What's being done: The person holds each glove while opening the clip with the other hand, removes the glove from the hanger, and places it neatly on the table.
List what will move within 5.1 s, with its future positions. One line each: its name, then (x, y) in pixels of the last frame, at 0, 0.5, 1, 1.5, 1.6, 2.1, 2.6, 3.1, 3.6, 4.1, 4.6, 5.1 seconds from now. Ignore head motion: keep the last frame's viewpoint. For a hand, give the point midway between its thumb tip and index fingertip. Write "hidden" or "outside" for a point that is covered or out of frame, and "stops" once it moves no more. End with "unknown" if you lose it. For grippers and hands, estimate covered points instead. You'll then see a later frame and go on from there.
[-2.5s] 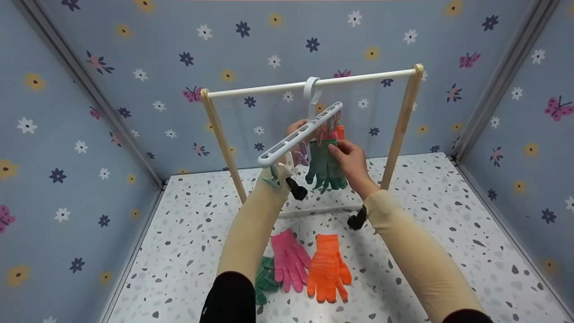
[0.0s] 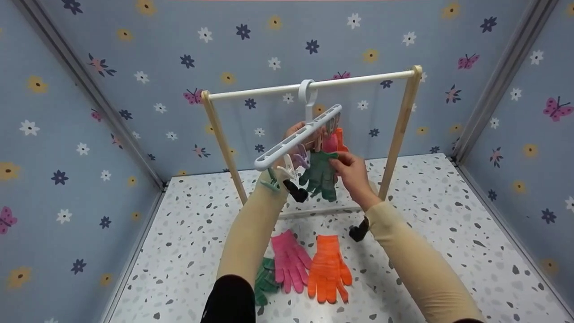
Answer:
green glove: (320, 175) (319, 176) (323, 188) (326, 193) (328, 195) (339, 212) (346, 232) (362, 252) (367, 263) (368, 269) (369, 265) (369, 259)
white plastic clip hanger: (302, 135) (303, 135) (303, 136) (300, 135) (298, 134) (293, 134) (291, 134) (289, 134) stops
right hand: (324, 153) (323, 158) (323, 166) (328, 170) (331, 172) (341, 187) (348, 208) (363, 226) (366, 233) (361, 238) (362, 232) (363, 226)

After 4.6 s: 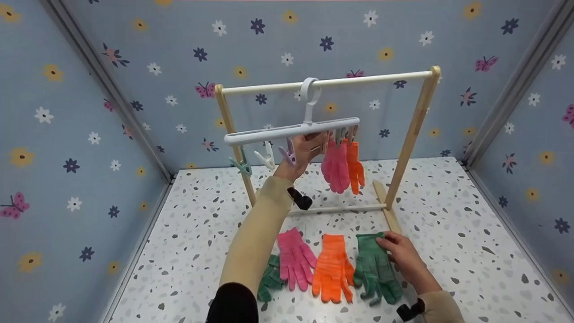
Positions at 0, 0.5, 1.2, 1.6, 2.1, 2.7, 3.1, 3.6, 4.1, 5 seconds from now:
left hand: (320, 126) (319, 126) (319, 126) (320, 128) (322, 130) (322, 133) (325, 135) stops
right hand: (369, 233) (370, 227) (375, 226) (377, 229) (378, 229) (375, 224) (370, 220) (362, 196) (348, 162) (346, 150)

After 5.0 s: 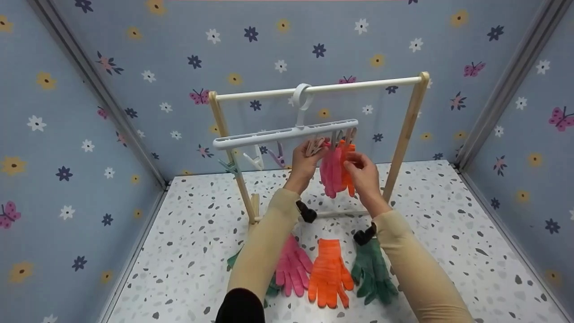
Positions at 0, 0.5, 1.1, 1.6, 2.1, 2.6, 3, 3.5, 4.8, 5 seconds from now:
pink glove: (332, 171) (334, 171) (335, 171) (333, 175) (332, 177) (331, 178) (331, 180) (330, 181) (343, 180) (343, 183)

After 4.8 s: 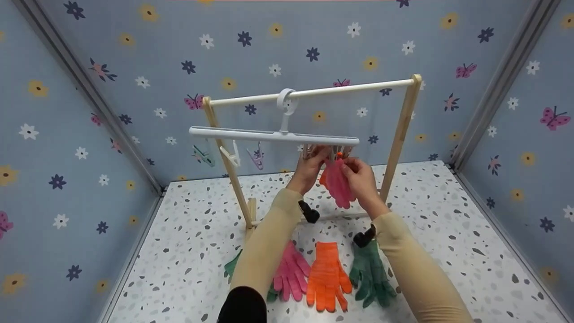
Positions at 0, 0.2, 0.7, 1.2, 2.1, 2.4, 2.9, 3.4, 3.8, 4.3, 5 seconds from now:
pink glove: (338, 183) (338, 186) (334, 188) (335, 190) (334, 193) (336, 197) (340, 200) (343, 207) (348, 213) (360, 218) (386, 230)
right hand: (335, 160) (334, 161) (333, 164) (332, 165) (330, 170) (331, 173) (336, 174) (340, 183) (346, 188) (359, 192) (387, 203)

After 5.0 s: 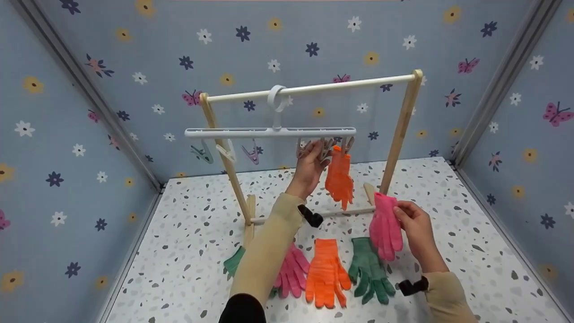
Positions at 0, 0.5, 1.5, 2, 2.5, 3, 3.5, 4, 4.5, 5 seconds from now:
pink glove: (386, 227) (398, 239) (401, 265) (402, 267) (404, 270) (399, 277) stops
right hand: (387, 200) (400, 214) (403, 233) (402, 236) (404, 235) (406, 236) (408, 238) (400, 234) (393, 227) (384, 213)

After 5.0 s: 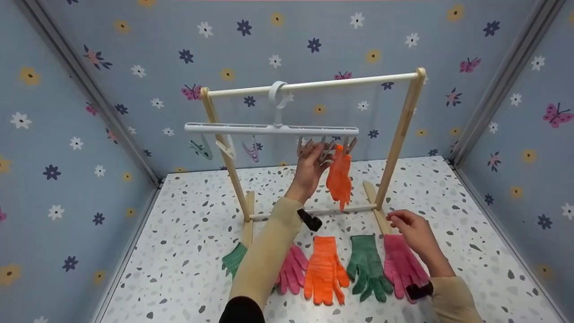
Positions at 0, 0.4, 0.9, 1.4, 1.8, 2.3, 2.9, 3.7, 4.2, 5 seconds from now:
orange glove: (339, 177) (339, 177) (339, 177) (339, 177) (340, 180) (339, 183) (340, 189) (339, 196) (341, 197) (344, 198)
left hand: (316, 142) (316, 143) (317, 144) (319, 143) (317, 145) (319, 145) (328, 148) (341, 149) (340, 143) (338, 143)
right hand: (383, 211) (375, 199) (365, 182) (352, 168) (340, 164) (339, 164) (338, 165) (336, 168) (337, 170) (341, 172)

